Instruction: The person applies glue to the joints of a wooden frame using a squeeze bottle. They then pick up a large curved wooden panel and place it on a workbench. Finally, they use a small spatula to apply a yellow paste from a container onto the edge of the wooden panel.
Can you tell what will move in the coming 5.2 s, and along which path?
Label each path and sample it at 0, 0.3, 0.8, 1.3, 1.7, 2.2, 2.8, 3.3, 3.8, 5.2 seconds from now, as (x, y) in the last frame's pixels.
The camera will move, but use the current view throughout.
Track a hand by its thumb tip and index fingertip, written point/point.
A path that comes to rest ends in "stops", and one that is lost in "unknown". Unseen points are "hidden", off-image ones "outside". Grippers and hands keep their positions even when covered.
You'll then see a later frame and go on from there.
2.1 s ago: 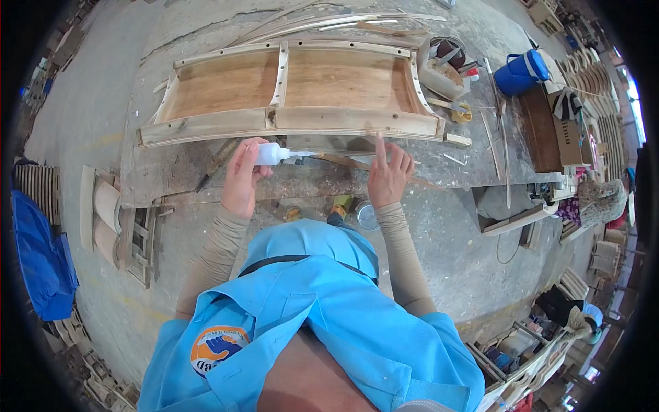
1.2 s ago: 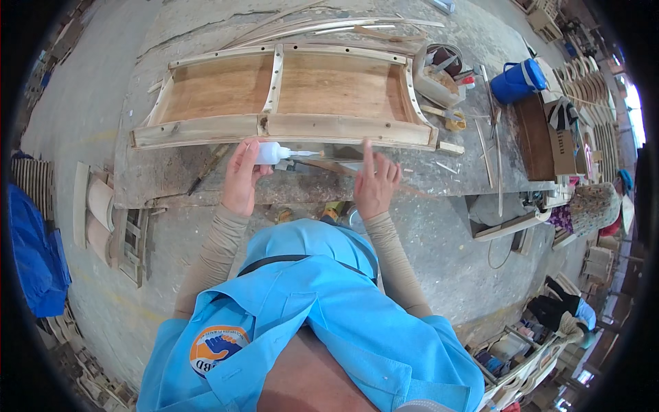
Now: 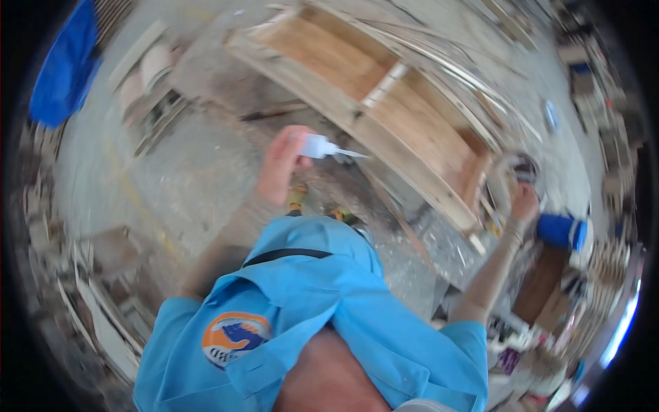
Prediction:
white squeeze glue bottle: (315, 146) (330, 142) (336, 143) (334, 137) (334, 138) (335, 140) (336, 140) (335, 140) (314, 139) (315, 163)
left hand: (303, 135)/(315, 138) (319, 126)/(332, 131) (330, 126)/(341, 135) (327, 119)/(338, 128) (328, 120)/(339, 129) (331, 123)/(340, 132) (331, 122)/(342, 131) (327, 122)/(339, 131) (306, 122)/(319, 129) (301, 150)/(317, 154)
right hand: (520, 186)/(520, 188) (485, 227)/(485, 225) (444, 225)/(448, 225) (444, 223)/(450, 218) (421, 221)/(448, 213) (416, 219)/(436, 203) (415, 221)/(444, 210) (420, 225)/(453, 223) (413, 216)/(433, 198) (515, 204)/(515, 202)

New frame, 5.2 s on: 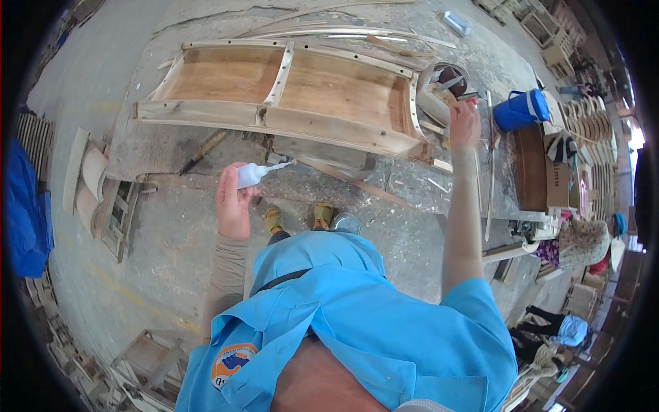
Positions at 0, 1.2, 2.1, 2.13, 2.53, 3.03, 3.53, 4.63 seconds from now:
white squeeze glue bottle: (248, 175) (271, 182) (279, 183) (280, 182) (284, 179) (293, 173) (293, 167) (369, 152)
left hand: (230, 171)/(246, 167) (253, 180)/(267, 176) (264, 179)/(276, 174) (265, 179)/(277, 174) (269, 175)/(280, 170) (278, 168)/(289, 164) (278, 163)/(289, 159) (376, 152)/(366, 142)
right hand: (453, 109)/(453, 108) (368, 148)/(370, 144) (378, 166)/(361, 147) (378, 168)/(362, 149) (365, 166)/(351, 142) (394, 186)/(398, 155) (397, 182)/(400, 169) (411, 167)/(437, 140)

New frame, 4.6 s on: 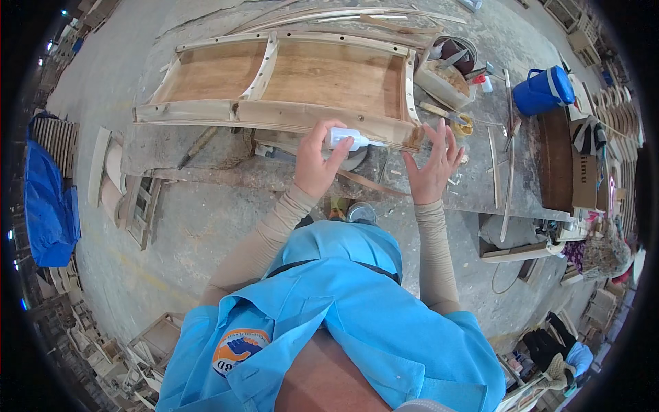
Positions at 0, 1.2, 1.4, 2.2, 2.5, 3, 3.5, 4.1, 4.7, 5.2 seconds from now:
white squeeze glue bottle: (345, 139) (376, 140) (356, 140) (359, 143) (328, 144) (353, 144) (314, 145) (321, 143) (356, 146) (329, 144)
left hand: (352, 140)/(342, 129) (383, 145)/(375, 131) (364, 143)/(355, 130) (366, 147)/(357, 134) (338, 145)/(326, 134) (362, 149)/(351, 134) (323, 147)/(311, 136) (330, 147)/(317, 134) (364, 150)/(353, 135) (338, 146)/(325, 133)
right hand: (405, 155)/(432, 123) (417, 174)/(455, 142) (415, 173)/(453, 139) (415, 175)/(453, 141) (410, 167)/(445, 131) (411, 155)/(437, 116) (410, 153)/(434, 116) (409, 154)/(432, 118) stops

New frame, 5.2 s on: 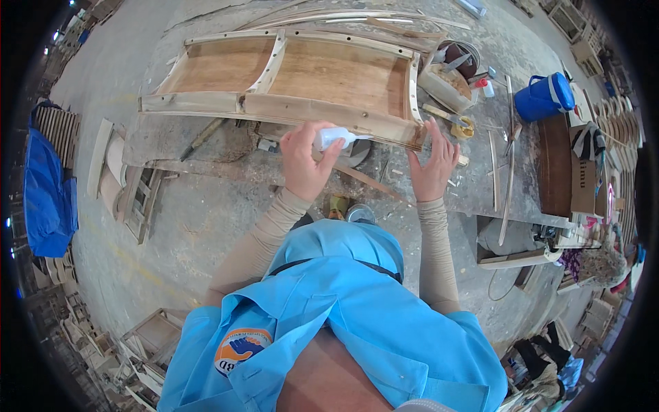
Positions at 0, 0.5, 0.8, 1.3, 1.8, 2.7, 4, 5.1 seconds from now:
white squeeze glue bottle: (334, 138) (311, 135) (341, 138) (293, 138) (298, 139) (305, 141) (284, 141) (254, 166)
left hand: (342, 141)/(330, 128) (320, 137)/(308, 126) (348, 142)/(337, 128) (305, 140)/(292, 128) (309, 142)/(296, 130) (315, 144)/(302, 132) (293, 143)/(280, 132) (244, 162)/(253, 162)

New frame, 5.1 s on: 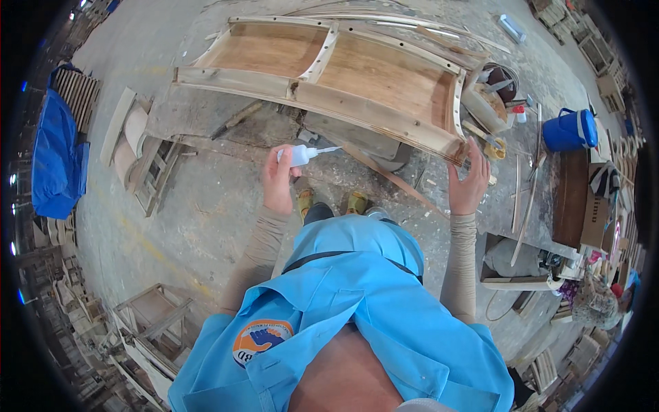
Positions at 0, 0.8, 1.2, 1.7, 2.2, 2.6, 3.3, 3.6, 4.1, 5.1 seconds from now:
white squeeze glue bottle: (295, 156) (277, 152) (248, 161) (193, 138) (160, 103) (170, 107) (177, 118) (176, 119) (177, 124) (150, 140)
left hand: (286, 150)/(295, 151) (267, 148)/(278, 145) (237, 158)/(248, 154) (183, 136)/(191, 135) (159, 104)/(158, 103) (168, 104)/(170, 101) (169, 116)/(177, 111) (165, 120)/(176, 114) (166, 122)/(174, 116) (144, 140)/(151, 135)
right hand: (452, 166)/(471, 138) (414, 159)/(442, 118) (360, 147)/(366, 102) (298, 146)/(296, 105) (295, 140)/(298, 100) (294, 133)/(298, 98) (360, 94)/(365, 84) (505, 110)/(507, 114) (503, 119)/(511, 123) (219, 85)/(219, 82)

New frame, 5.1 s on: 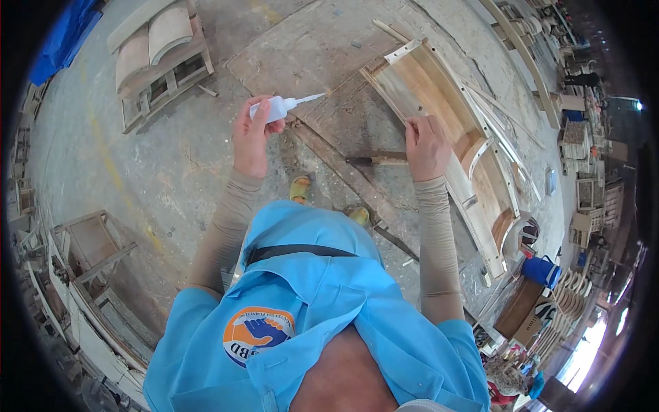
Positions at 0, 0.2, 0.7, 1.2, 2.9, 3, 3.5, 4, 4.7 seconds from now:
white squeeze glue bottle: (271, 108) (276, 106) (299, 109) (294, 114) (369, 116) (363, 112) (351, 107) (309, 88) (313, 74)
left hand: (264, 102)/(273, 99) (268, 99)/(278, 97) (295, 102)/(302, 101) (293, 106)/(299, 104) (378, 125)/(374, 109) (373, 119)/(368, 105) (360, 108)/(355, 97) (308, 83)/(309, 77) (318, 83)/(309, 56)
right hand: (410, 125)/(413, 124) (408, 129)/(409, 122) (422, 145)/(408, 119) (416, 151)/(411, 123) (418, 211)/(440, 183) (418, 211)/(440, 183) (417, 212)/(436, 184) (401, 223)/(415, 199) (387, 243)/(401, 226)

